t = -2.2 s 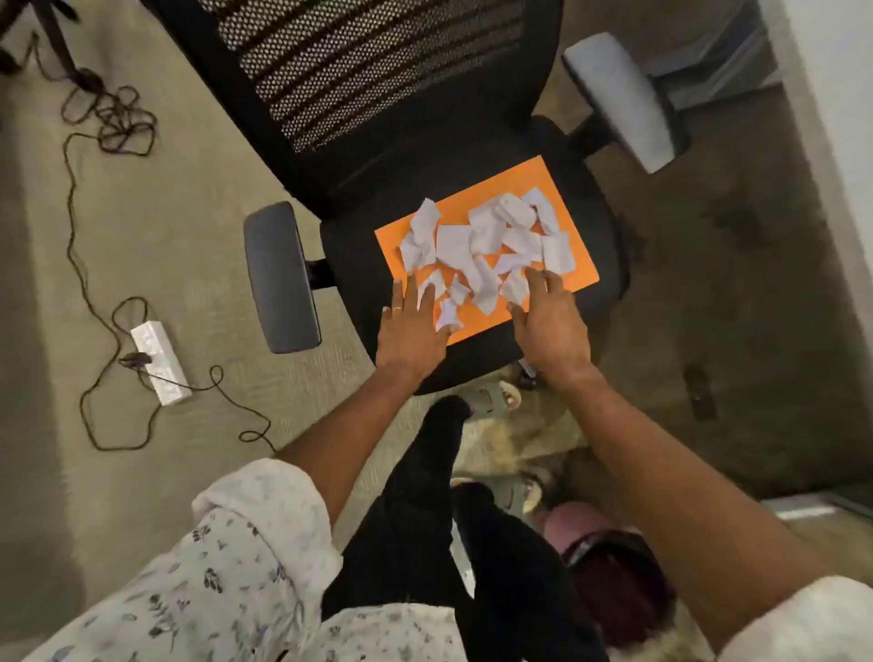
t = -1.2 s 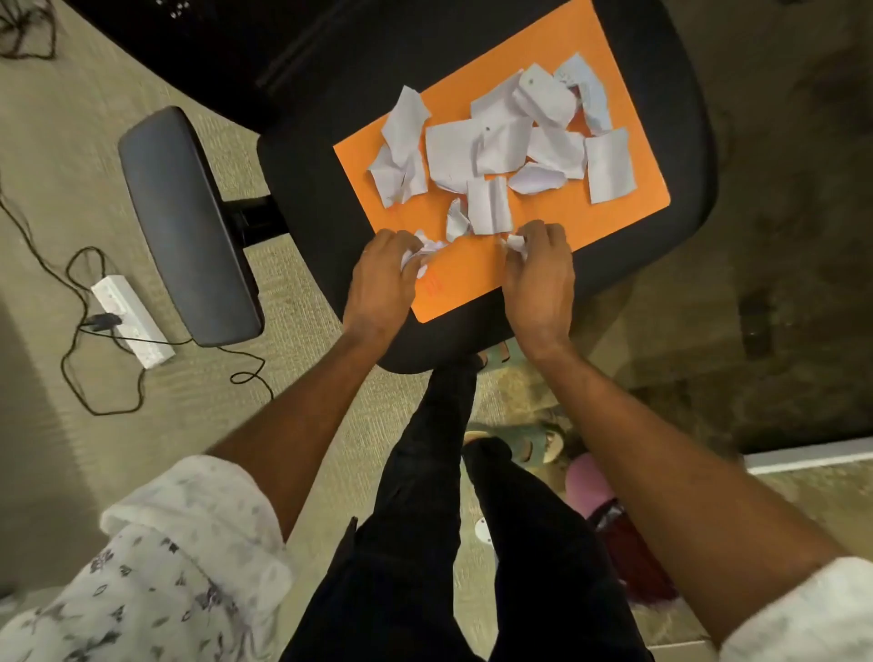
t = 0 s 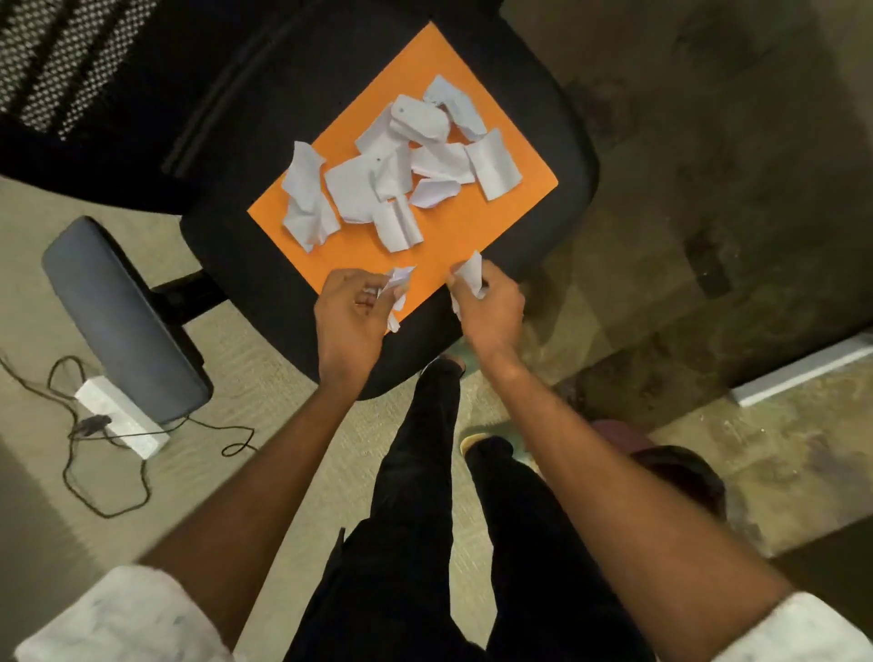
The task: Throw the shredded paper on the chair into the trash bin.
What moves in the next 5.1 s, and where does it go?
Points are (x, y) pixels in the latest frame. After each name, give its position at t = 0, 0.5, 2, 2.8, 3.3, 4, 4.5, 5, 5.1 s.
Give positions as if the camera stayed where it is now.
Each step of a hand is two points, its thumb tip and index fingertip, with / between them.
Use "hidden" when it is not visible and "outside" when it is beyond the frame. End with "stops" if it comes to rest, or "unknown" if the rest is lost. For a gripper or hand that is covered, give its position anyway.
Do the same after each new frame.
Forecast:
bunch of white paper scraps: (396, 291) (662, 417) (725, 560) hidden hidden hidden hidden hidden hidden
bunch of white paper scraps: (469, 277) (713, 473) (728, 574) hidden hidden hidden hidden hidden hidden
bunch of white paper scraps: (307, 199) (307, 199) (307, 199) (307, 199) (307, 199) (307, 199) (307, 199) (326, 212) (326, 216)
bunch of white paper scraps: (362, 195) (362, 195) (362, 195) (362, 195) (362, 195) (362, 195) (362, 195) (375, 211) (374, 212)
left hand: (400, 285)/(390, 285) (661, 419)/(651, 408) (725, 574)/(749, 537) outside (765, 389)/(691, 242) (352, 236)/(309, 169) (347, 235)/(323, 185) (330, 240)/(318, 224) (328, 247)/(318, 236)
right hand: (453, 274)/(455, 276) (690, 469)/(697, 461) (700, 580)/(712, 581) outside (778, 412)/outside (396, 269)/(388, 194) (372, 246)/(383, 216) (395, 253)/(388, 244) (387, 247)/(384, 236)

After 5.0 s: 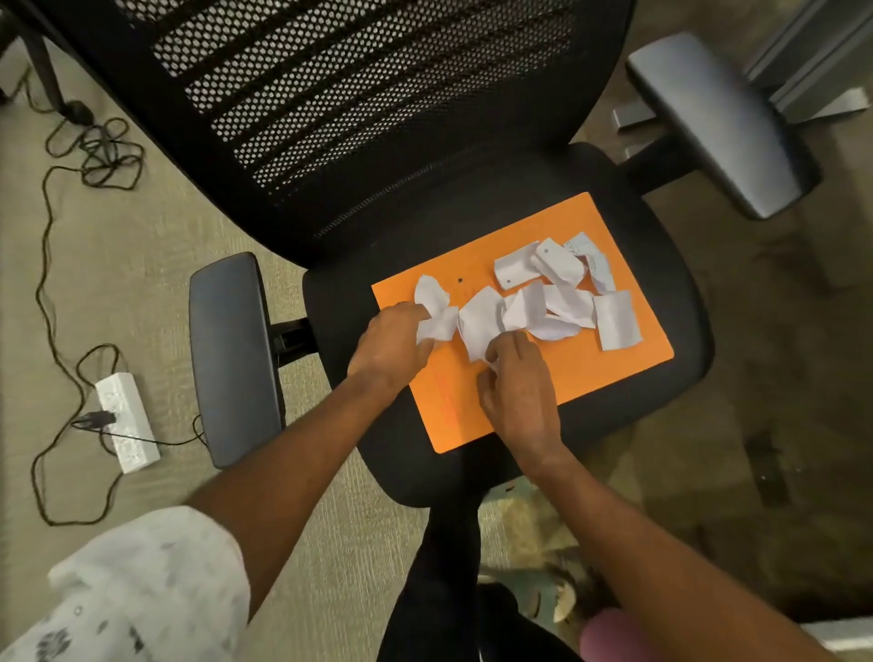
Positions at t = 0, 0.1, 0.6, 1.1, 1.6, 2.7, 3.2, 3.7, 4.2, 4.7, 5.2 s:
bunch of white paper scraps: (434, 313) (433, 316) (416, 328) (399, 336) (698, 452) outside outside hidden hidden hidden hidden
bunch of white paper scraps: (482, 326) (481, 327) (484, 315) (504, 369) (840, 576) outside outside hidden hidden hidden hidden
left hand: (433, 340)/(425, 321) (430, 345)/(422, 332) (421, 360)/(408, 355) (428, 366)/(403, 358) (763, 544)/(752, 520) outside outside outside outside outside (569, 399)/(516, 309)
right hand: (493, 372)/(492, 362) (489, 364)/(491, 354) (474, 340)/(482, 330) (530, 409)/(530, 403) outside outside outside outside outside outside (680, 426)/(737, 361)

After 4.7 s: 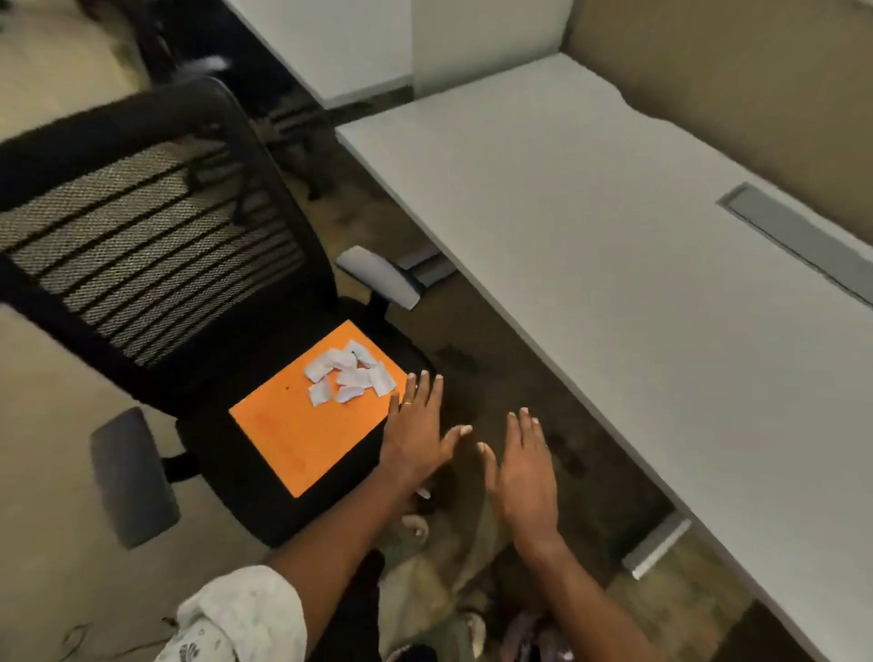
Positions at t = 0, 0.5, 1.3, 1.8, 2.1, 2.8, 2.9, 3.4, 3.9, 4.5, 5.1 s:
bunch of white paper scraps: (326, 371) (326, 371) (332, 371) (330, 386) (328, 386) (316, 393) (323, 388) (417, 395) (565, 535) outside outside
bunch of white paper scraps: (366, 374) (366, 374) (355, 365) (353, 362) (349, 378) (370, 392) (379, 398) (476, 427) (614, 624) outside outside
left hand: (467, 419)/(436, 371) (328, 415)/(291, 384) (307, 400)/(337, 356) (309, 391)/(324, 375) (311, 382)/(314, 383) (300, 387)/(305, 387) (307, 385)/(312, 385) (407, 399)/(409, 395) (558, 535)/(561, 532) outside outside/(605, 655)
right hand: (484, 442)/(514, 414) (364, 401)/(379, 368) (318, 407)/(349, 357) (333, 398)/(341, 360) (352, 393)/(344, 380) (367, 392)/(368, 393) (375, 395)/(375, 396) (479, 428)/(480, 421) (633, 631)/(632, 624) outside outside

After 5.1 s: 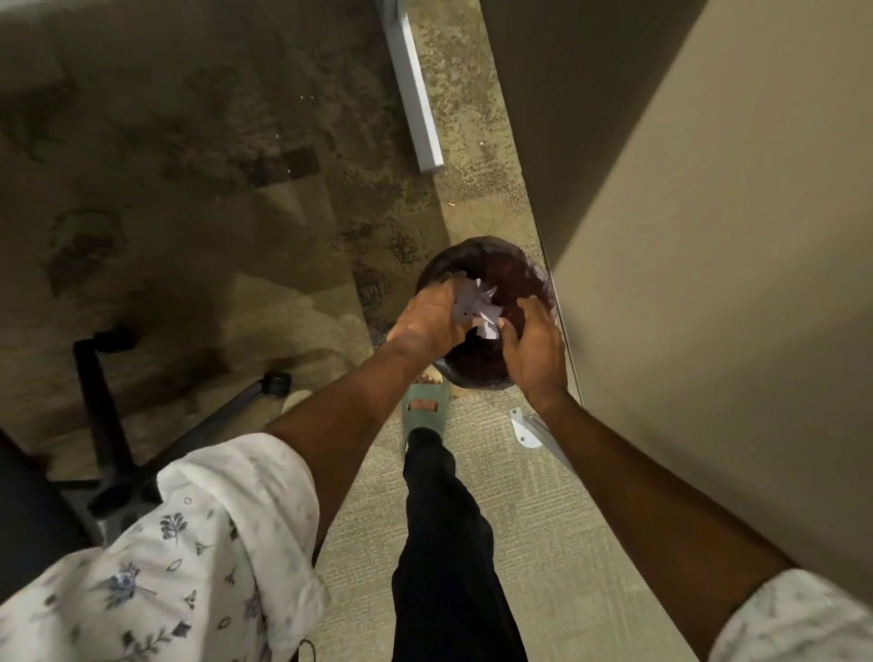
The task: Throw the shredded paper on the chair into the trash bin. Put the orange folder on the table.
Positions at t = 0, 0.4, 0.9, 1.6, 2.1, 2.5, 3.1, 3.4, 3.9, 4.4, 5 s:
left hand: (474, 321)/(458, 278) (456, 280)/(421, 232) (58, 258)/outside outside outside outside outside outside outside unknown
right hand: (504, 324)/(520, 303) (472, 307)/(512, 260) (273, 276)/(348, 123) outside outside outside outside outside unknown

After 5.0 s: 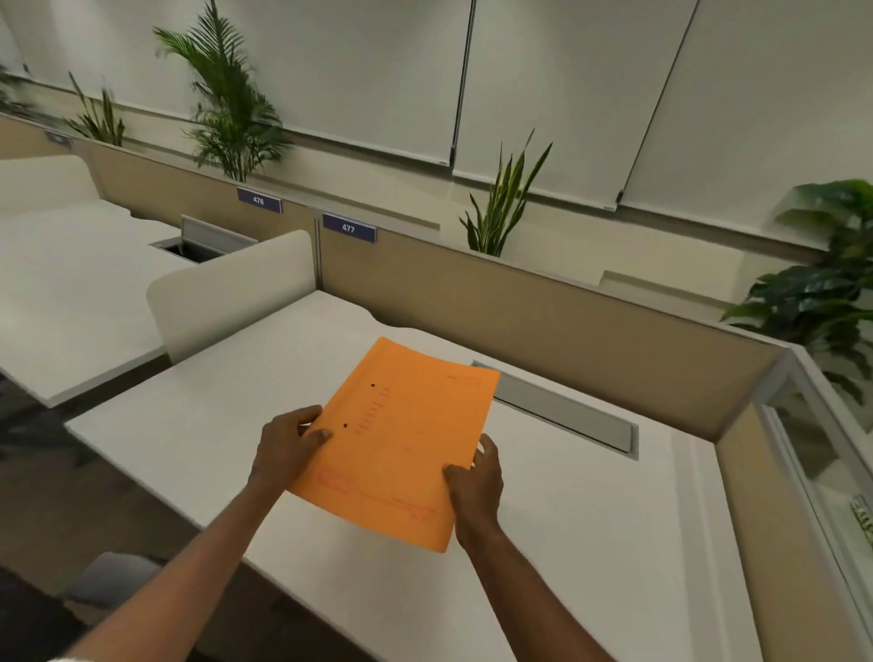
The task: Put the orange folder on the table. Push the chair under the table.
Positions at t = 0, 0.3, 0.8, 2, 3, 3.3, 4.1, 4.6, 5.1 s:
orange folder: (402, 437) (410, 400) (412, 363) stops
left hand: (329, 435)/(326, 416) (353, 393)/(351, 381) (375, 359)/(374, 352) (395, 356)/(388, 345) (363, 403)/(347, 372) (340, 445)/(324, 407) outside outside unknown
right hand: (450, 473)/(474, 435) (453, 426)/(453, 401) (441, 376)/(453, 356) (422, 379)/(435, 369) (432, 412)/(447, 391) (403, 446)/(426, 414) (65, 622)/(140, 549) outside outside

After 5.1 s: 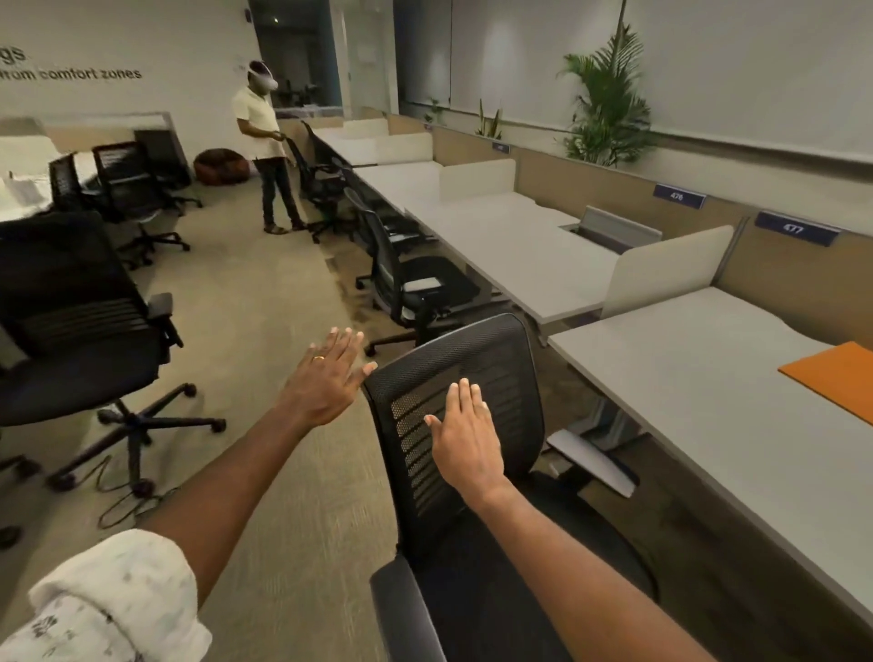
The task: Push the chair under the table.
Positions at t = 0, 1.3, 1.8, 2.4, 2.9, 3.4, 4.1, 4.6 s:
black mesh-back office chair: (491, 512) (491, 512) (458, 543) (537, 568) (630, 582) (715, 581) (778, 543) (796, 524)
left hand: (367, 366)/(356, 332) (452, 337)/(462, 325) (415, 372)/(419, 369) (476, 415)/(476, 407) (583, 483)/(588, 462) (689, 470)/(678, 456) (761, 458)/(735, 446) (737, 444)/(731, 448)

